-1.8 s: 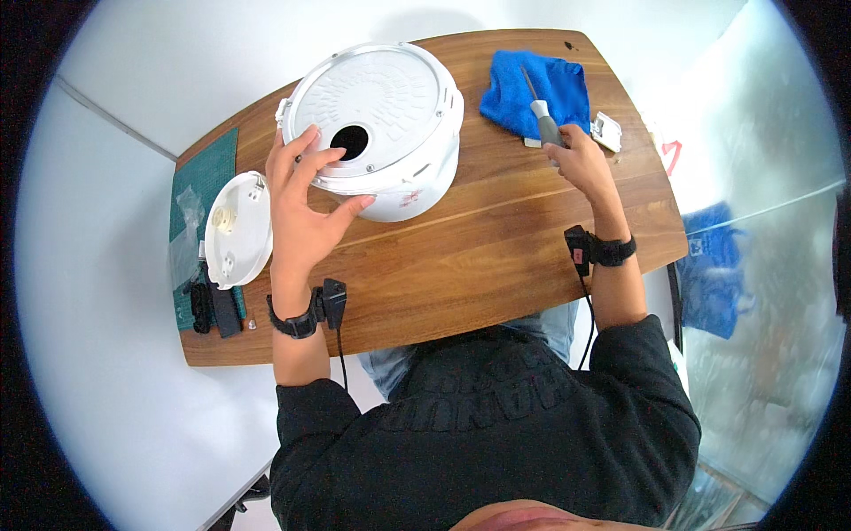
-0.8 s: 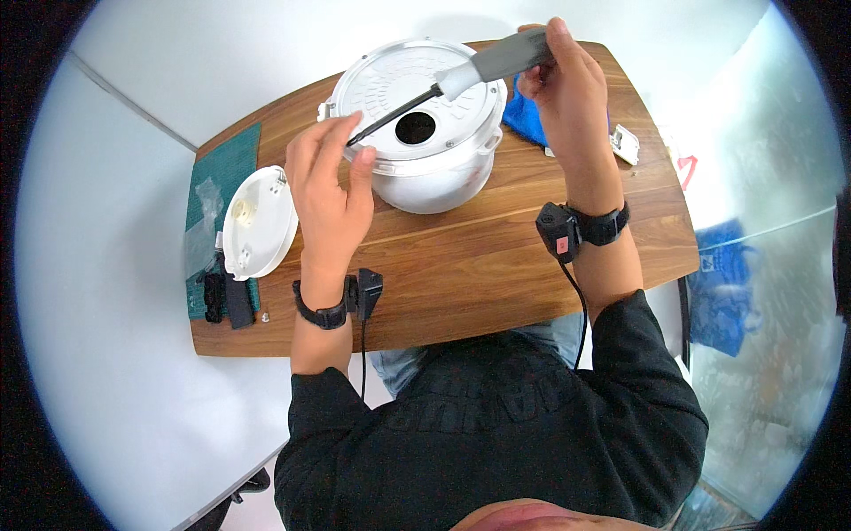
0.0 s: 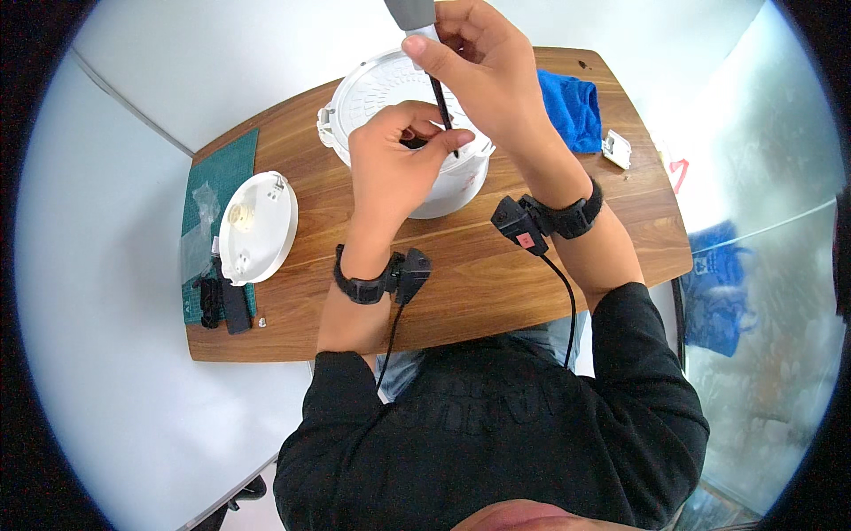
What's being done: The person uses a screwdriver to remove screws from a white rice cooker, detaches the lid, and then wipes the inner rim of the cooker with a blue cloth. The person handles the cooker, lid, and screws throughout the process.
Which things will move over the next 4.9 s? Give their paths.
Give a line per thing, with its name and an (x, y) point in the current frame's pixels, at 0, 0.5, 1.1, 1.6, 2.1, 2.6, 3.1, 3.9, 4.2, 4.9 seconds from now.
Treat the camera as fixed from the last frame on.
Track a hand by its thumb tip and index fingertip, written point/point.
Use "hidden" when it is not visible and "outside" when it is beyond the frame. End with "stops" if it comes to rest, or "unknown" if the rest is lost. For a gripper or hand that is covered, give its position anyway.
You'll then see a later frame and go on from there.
grey-handled screwdriver: (425, 42) (442, 53) (447, 60) (451, 58) (456, 67) (453, 65) (443, 60) (444, 53) (451, 50) (470, 50)
left hand: (460, 133)/(441, 123) (449, 126)/(444, 116) (454, 131)/(453, 119) (447, 133)/(456, 129) (450, 131)/(458, 125) (454, 136)/(451, 121) (446, 131)/(447, 118) (450, 137)/(445, 121) (455, 136)/(450, 126) (447, 140)/(444, 130)
right hand: (396, 49)/(420, 21) (415, 44)/(428, 21) (423, 62)/(428, 25) (411, 76)/(431, 42) (447, 63)/(439, 26) (437, 75)/(439, 26) (421, 78)/(433, 38) (438, 56)/(419, 38) (443, 50)/(428, 36) (435, 51)/(432, 26)

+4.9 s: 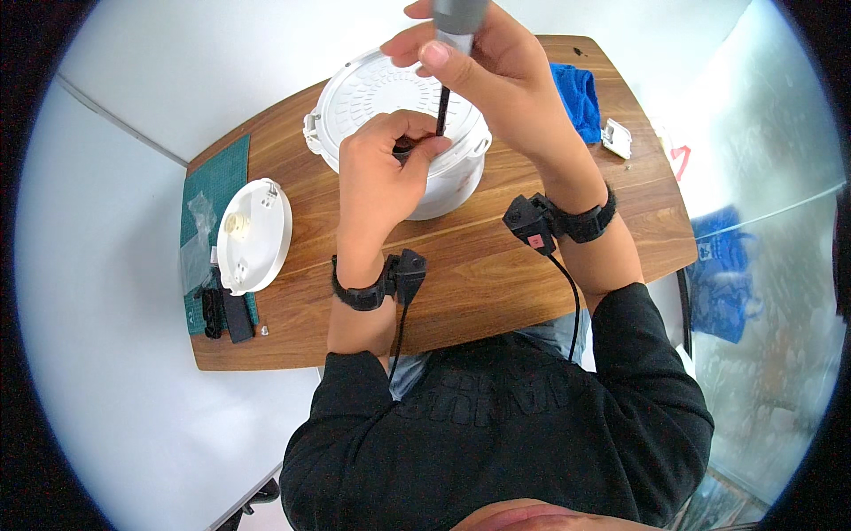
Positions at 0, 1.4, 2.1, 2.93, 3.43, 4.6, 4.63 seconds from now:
grey-handled screwdriver: (452, 45) (442, 42) (592, 79) (688, 168) (668, 164) (433, 140) (437, 137)
small silver screw: hidden hidden (522, 171) (609, 175) (607, 177) (607, 193) (607, 193)
left hand: (436, 141)/(431, 130) (439, 145)/(438, 139) (520, 167)/(510, 156) (599, 173)/(598, 167) (597, 174)/(597, 168) (360, 174)/(354, 135) (363, 174)/(356, 136)
right hand: (409, 51)/(407, 22) (416, 57)/(413, 6) (607, 55)/(601, 42) (695, 157)/(691, 155) (672, 151)/(671, 151) (414, 161)/(429, 134) (417, 159)/(434, 133)

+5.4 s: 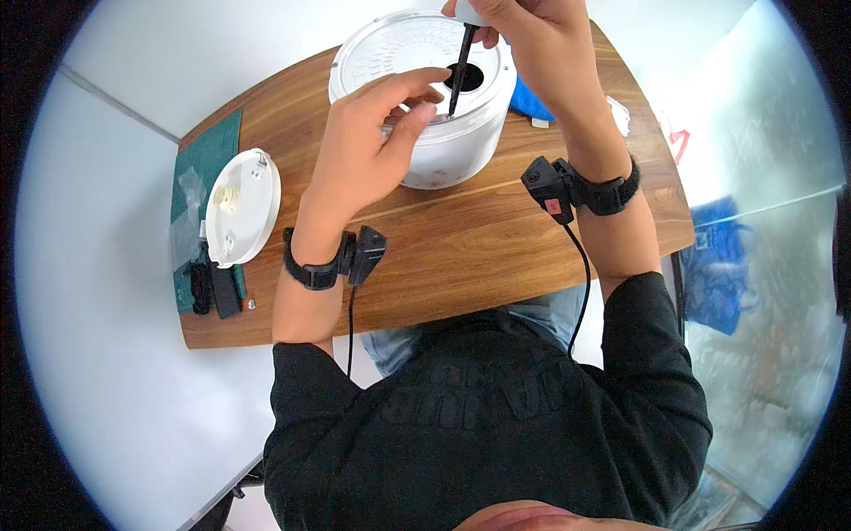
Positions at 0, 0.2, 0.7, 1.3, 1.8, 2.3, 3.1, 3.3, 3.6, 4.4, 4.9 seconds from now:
grey-handled screwdriver: (471, 17) (463, 19) (453, 26) (447, 27) (450, 36) (452, 32) (459, 38) (446, 27) (461, 30) (451, 29) (498, 28)
small silver screw: (449, 118) (449, 116) (449, 117) (450, 117) (451, 115) (451, 116) (450, 115) (448, 117) (449, 115) (450, 114) (467, 91)
left hand: (440, 108)/(444, 72) (447, 100)/(452, 78) (455, 88)/(468, 70) (457, 81)/(461, 76) (453, 84)/(453, 67) (443, 74)/(443, 63) (458, 84)/(462, 71) (463, 89)/(464, 76) (462, 87)/(460, 76) (444, 113)/(458, 78) (468, 92)/(476, 64)
right hand: outside outside outside (421, 6)/outside (425, 2)/outside outside outside outside outside outside outside

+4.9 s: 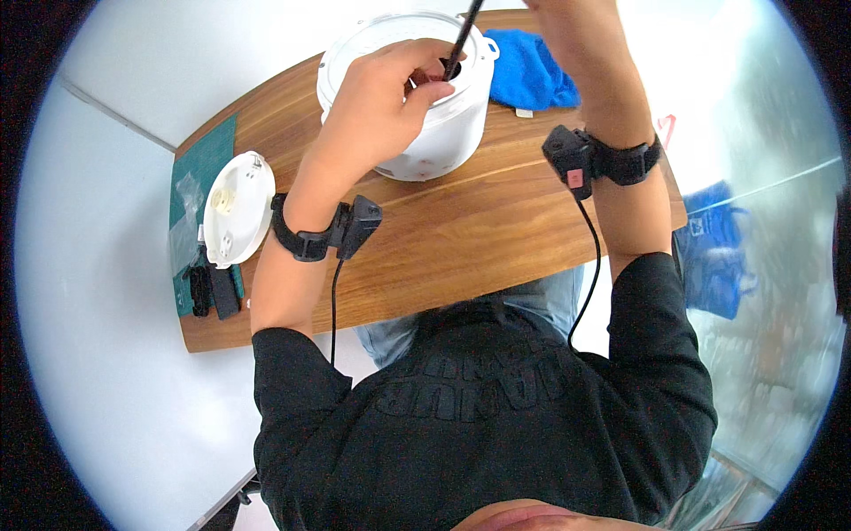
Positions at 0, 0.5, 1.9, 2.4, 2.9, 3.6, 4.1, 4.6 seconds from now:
grey-handled screwdriver: (471, 20) (646, 104) (605, 108) (436, 116) (526, 75) (481, 21) (473, 27) (463, 31)
white rice cooker: (408, 96) (408, 96) (408, 96) (397, 93) (417, 100) (437, 96) stops
small silver screw: (445, 81) (597, 139) hidden (601, 154) stops
small silver screw: hidden hidden hidden hidden (421, 121) (458, 118) stops
left hand: (448, 83)/(454, 56) (590, 141)/(583, 127) (515, 207)/(530, 192) (322, 127)/(313, 92) (418, 166)/(400, 122) (458, 93)/(467, 80) (453, 94)/(464, 82) (459, 83)/(472, 73)
right hand: outside (675, 60)/(685, 38) (597, 89)/(596, 45) (419, 146)/(423, 98) (503, 63)/(502, 26) outside outside (437, 12)/outside

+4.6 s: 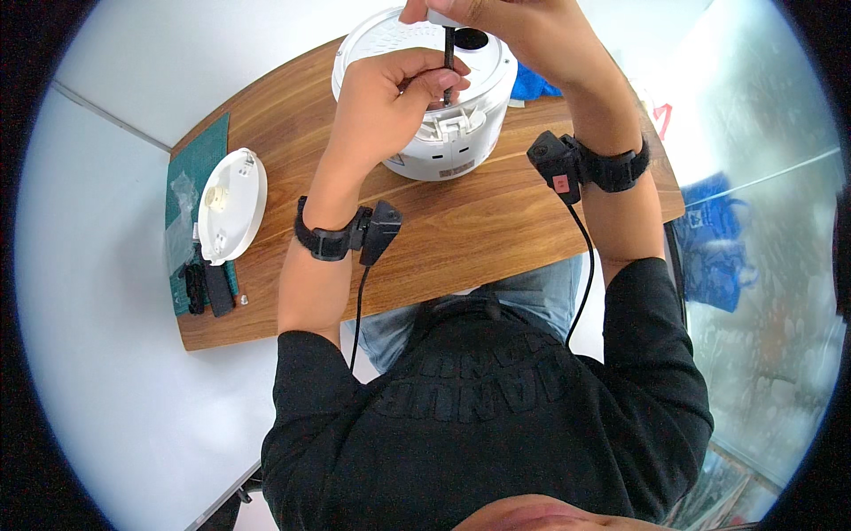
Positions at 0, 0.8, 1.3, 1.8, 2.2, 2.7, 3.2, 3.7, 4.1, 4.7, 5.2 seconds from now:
grey-handled screwdriver: (448, 21) (454, 32) (451, 27) (460, 30) (463, 19) (455, 17) (463, 16) (571, 43) (652, 108) (654, 134) (650, 134)
small silver screw: (445, 105) (449, 102) (446, 100) (447, 99) (450, 96) (448, 97) (448, 95) (528, 104) (600, 152) stops
left hand: (449, 73)/(462, 64) (464, 74)/(462, 66) (453, 71)/(449, 64) (450, 68)/(454, 63) (466, 76)/(457, 68) (462, 73)/(458, 62) (445, 98)/(462, 65) (521, 104)/(537, 69) (588, 153)/(596, 138) (579, 149)/(581, 145) (584, 159)/(583, 150)
right hand: outside outside outside outside outside outside outside outside (672, 89)/(675, 72) (662, 121)/(669, 108) (657, 119)/(667, 103)

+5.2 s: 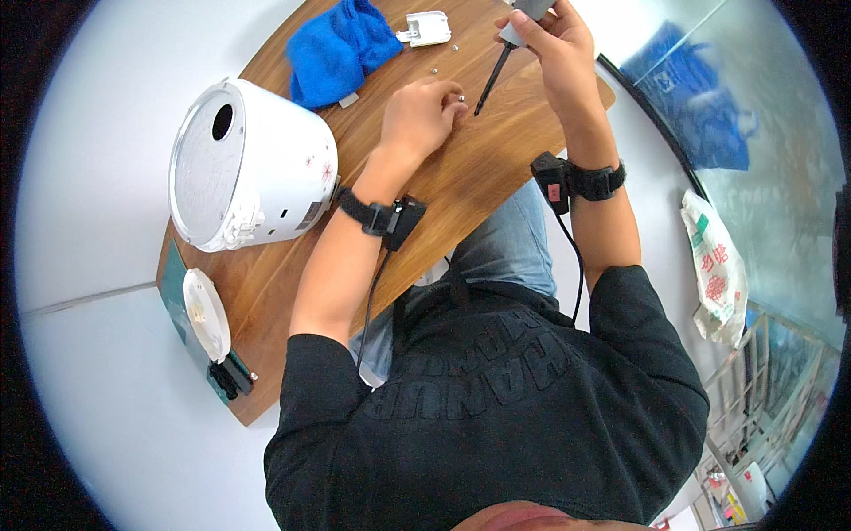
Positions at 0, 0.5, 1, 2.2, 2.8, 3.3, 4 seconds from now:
grey-handled screwdriver: (515, 33) (318, 128) (255, 174) (186, 112) (172, 117) (179, 111) (177, 104)
small silver screw: (461, 97) (443, 121) (405, 175) hidden hidden hidden hidden
small silver screw: (174, 258) (174, 258) (174, 258) (186, 262) (176, 274) (178, 272) (191, 253)
left hand: (462, 103)/(457, 93) (285, 272)/(278, 266) (232, 221)/(207, 198) (245, 158)/(250, 138) (239, 155)/(253, 137) (253, 146)/(250, 150) (254, 146)/(251, 136)
right hand: (510, 12)/outside (299, 143)/(277, 80) (249, 198)/(221, 146) (123, 132)/(129, 67) (128, 185)/(125, 127) (142, 189)/(129, 117) (142, 144)/(140, 90)

